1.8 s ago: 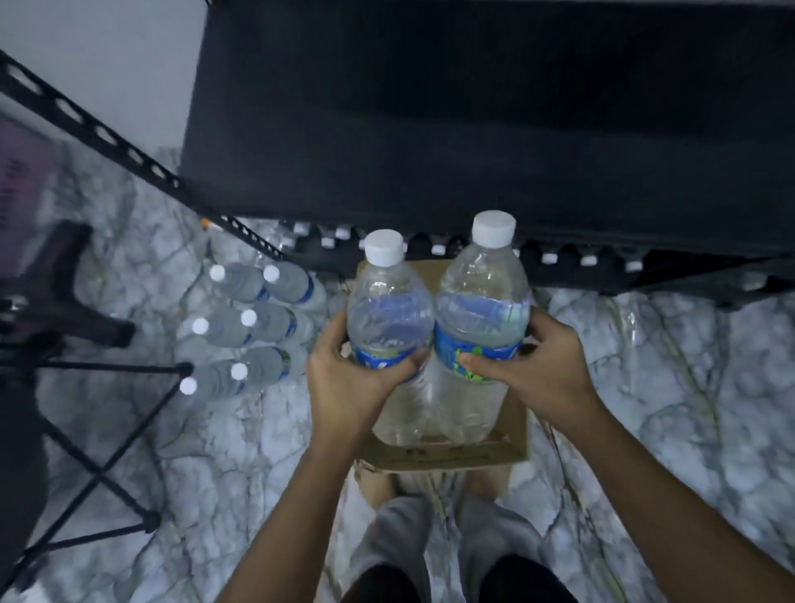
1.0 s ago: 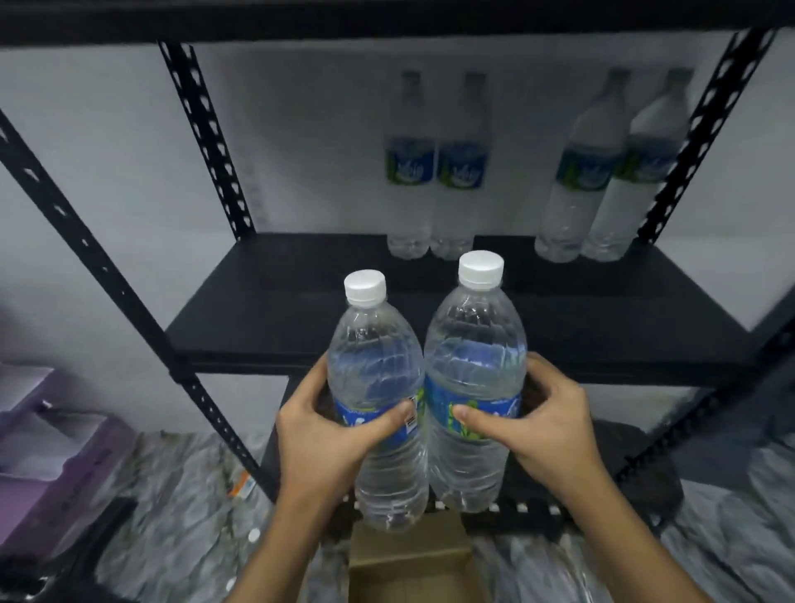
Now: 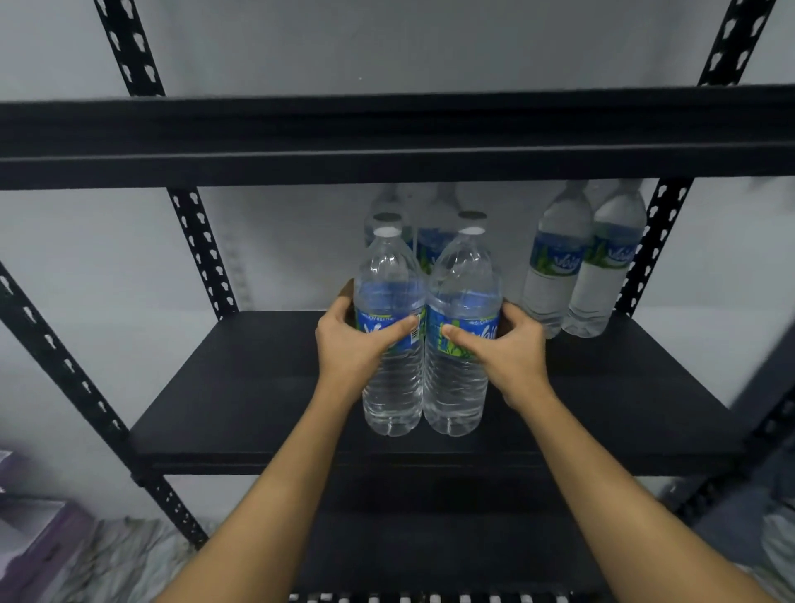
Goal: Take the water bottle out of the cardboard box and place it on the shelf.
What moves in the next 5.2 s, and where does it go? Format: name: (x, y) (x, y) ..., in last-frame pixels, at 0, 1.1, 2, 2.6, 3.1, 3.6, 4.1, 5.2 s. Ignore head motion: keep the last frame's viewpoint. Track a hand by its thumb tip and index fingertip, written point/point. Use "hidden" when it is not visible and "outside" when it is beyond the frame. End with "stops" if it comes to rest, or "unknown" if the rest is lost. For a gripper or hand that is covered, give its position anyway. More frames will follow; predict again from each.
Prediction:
clear water bottle with blue label: (390, 328) (391, 327) (391, 325) (391, 325) (391, 325) (363, 322) (235, 296) (243, 256)
clear water bottle with blue label: (462, 327) (462, 327) (463, 327) (462, 327) (462, 326) (433, 323) (294, 293) (287, 257)
left hand: (414, 323)/(382, 294) (402, 410)/(380, 372) (404, 410)/(383, 370) (405, 410)/(380, 371) (411, 409)/(375, 366) (384, 404)/(359, 366) (269, 368)/(237, 335) (265, 321)/(246, 295)
right hand: (443, 330)/(468, 301) (449, 414)/(473, 368) (449, 414)/(474, 367) (445, 414)/(476, 366) (445, 413)/(474, 368) (419, 412)/(444, 369) (293, 368)/(317, 339) (284, 321)/(302, 299)

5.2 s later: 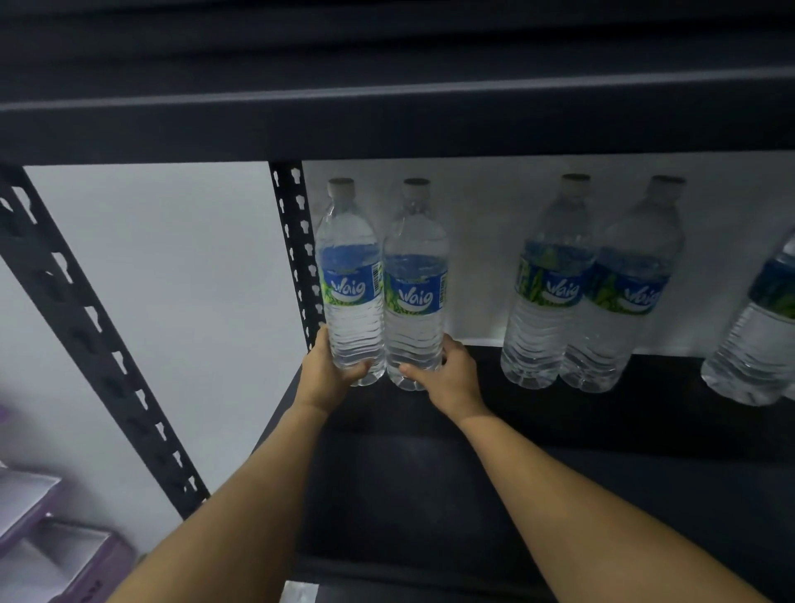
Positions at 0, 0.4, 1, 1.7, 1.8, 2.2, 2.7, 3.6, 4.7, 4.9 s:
clear water bottle with blue label: (352, 283) (343, 305) (343, 305) (343, 305) (343, 305) (343, 305) hidden hidden hidden hidden
left hand: (369, 366)/(344, 331) (371, 412)/(348, 376) (400, 541)/(372, 485) outside outside unknown
right hand: (398, 370)/(417, 340) (420, 408)/(442, 374) (461, 542)/(479, 484) outside outside outside unknown

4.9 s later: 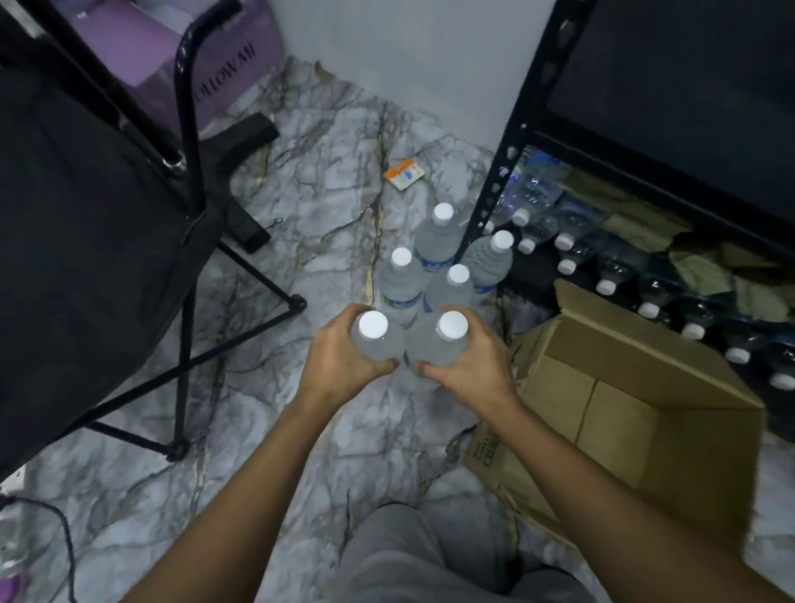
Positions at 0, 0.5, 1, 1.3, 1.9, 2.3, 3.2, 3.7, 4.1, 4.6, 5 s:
clear water bottle with blue label: (379, 341) outside hidden outside outside outside outside outside outside outside outside
clear water bottle with blue label: (439, 343) outside hidden hidden outside outside outside outside outside outside outside
left hand: (397, 364)/(376, 321) (789, 301)/(753, 205) outside outside outside outside outside outside outside outside outside
right hand: (418, 362)/(442, 313) outside unknown

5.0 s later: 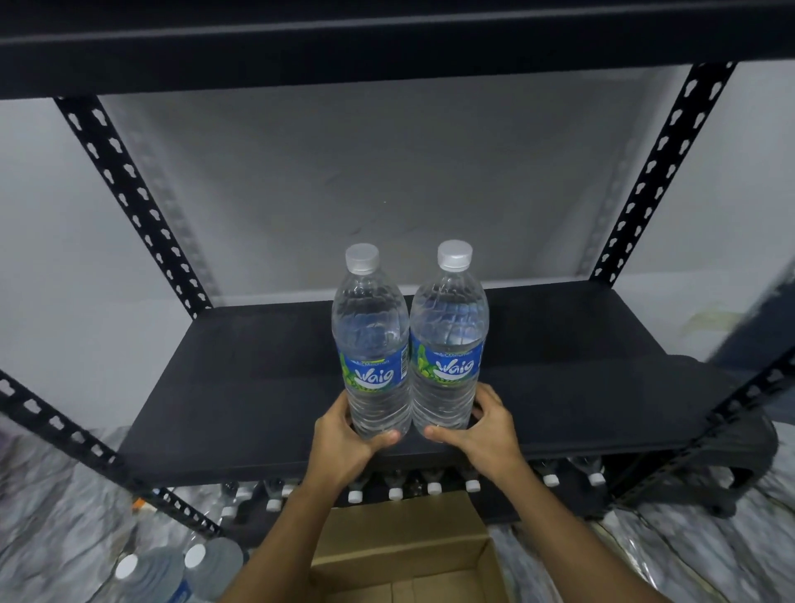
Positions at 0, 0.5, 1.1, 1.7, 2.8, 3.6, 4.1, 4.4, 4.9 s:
clear water bottle with blue label: (371, 348) (540, 294) (561, 238) (552, 228) (543, 234) stops
clear water bottle with blue label: (447, 343) (598, 295) (604, 237) (600, 230) stops
left hand: (401, 439)/(377, 394) (534, 383)/(507, 344) (551, 313)/(529, 289) (544, 305)/(519, 279) (489, 419)/(468, 389) outside outside outside outside
right hand: (425, 435)/(450, 384) (557, 380)/(573, 340) (565, 305)/(579, 279) (563, 296)/(577, 269) (561, 403)/(571, 383) (250, 600)/(264, 548) outside outside outside

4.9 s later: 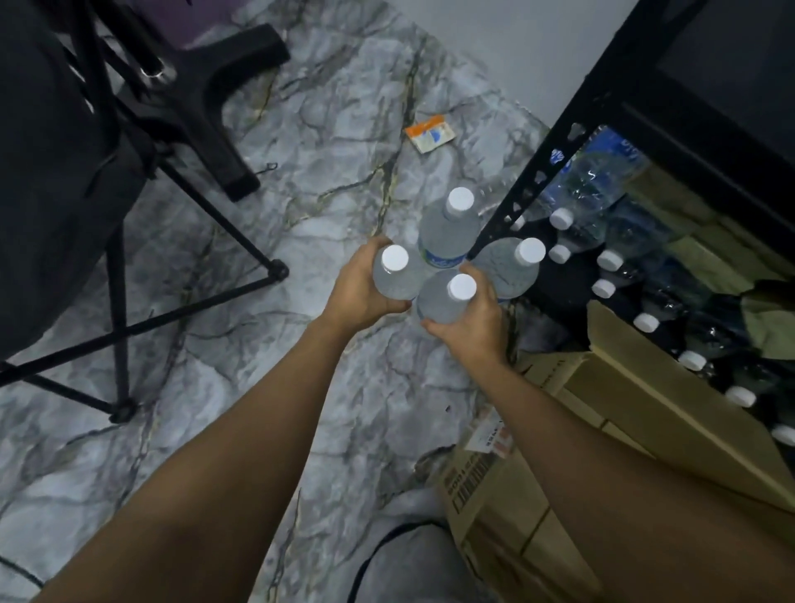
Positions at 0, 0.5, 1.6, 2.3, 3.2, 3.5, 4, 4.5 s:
clear water bottle with blue label: (400, 274) (429, 274) hidden hidden outside outside outside outside
clear water bottle with blue label: (445, 301) (499, 310) hidden hidden outside outside outside outside
left hand: (410, 304)/(394, 253) (451, 309)/(421, 251) unknown
right hand: (421, 321)/(458, 274) (472, 321)/(519, 258) unknown

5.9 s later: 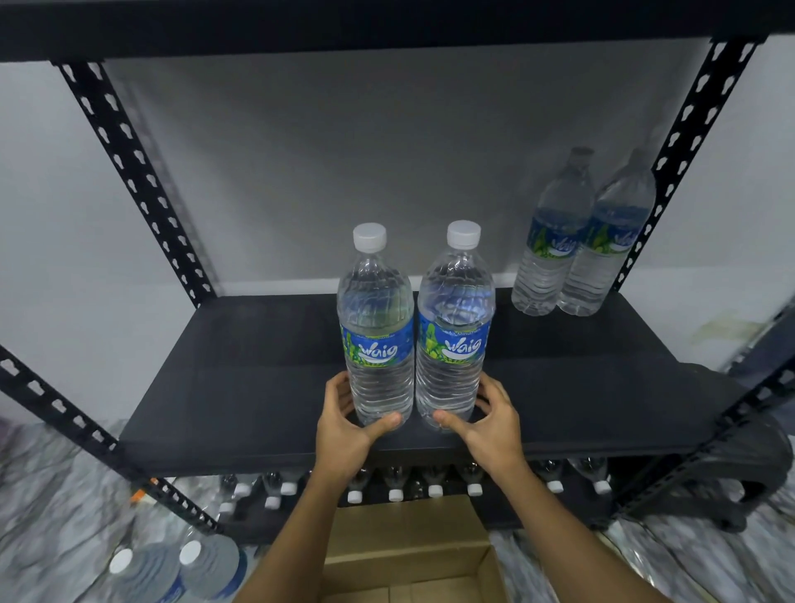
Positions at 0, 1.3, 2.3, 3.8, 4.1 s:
clear water bottle with blue label: (376, 332) (384, 275) (381, 244) (365, 294) (365, 294)
clear water bottle with blue label: (455, 329) (443, 272) (431, 241) (387, 283) hidden
left hand: (403, 422)/(360, 374) (403, 356)/(374, 328) (398, 315)/(376, 292) (209, 541)/(203, 515) outside/(90, 598)
right hand: (432, 417)/(462, 371) (426, 349)/(445, 321) (428, 318)/(438, 294) (266, 538)/(277, 503) (218, 601)/(235, 541)

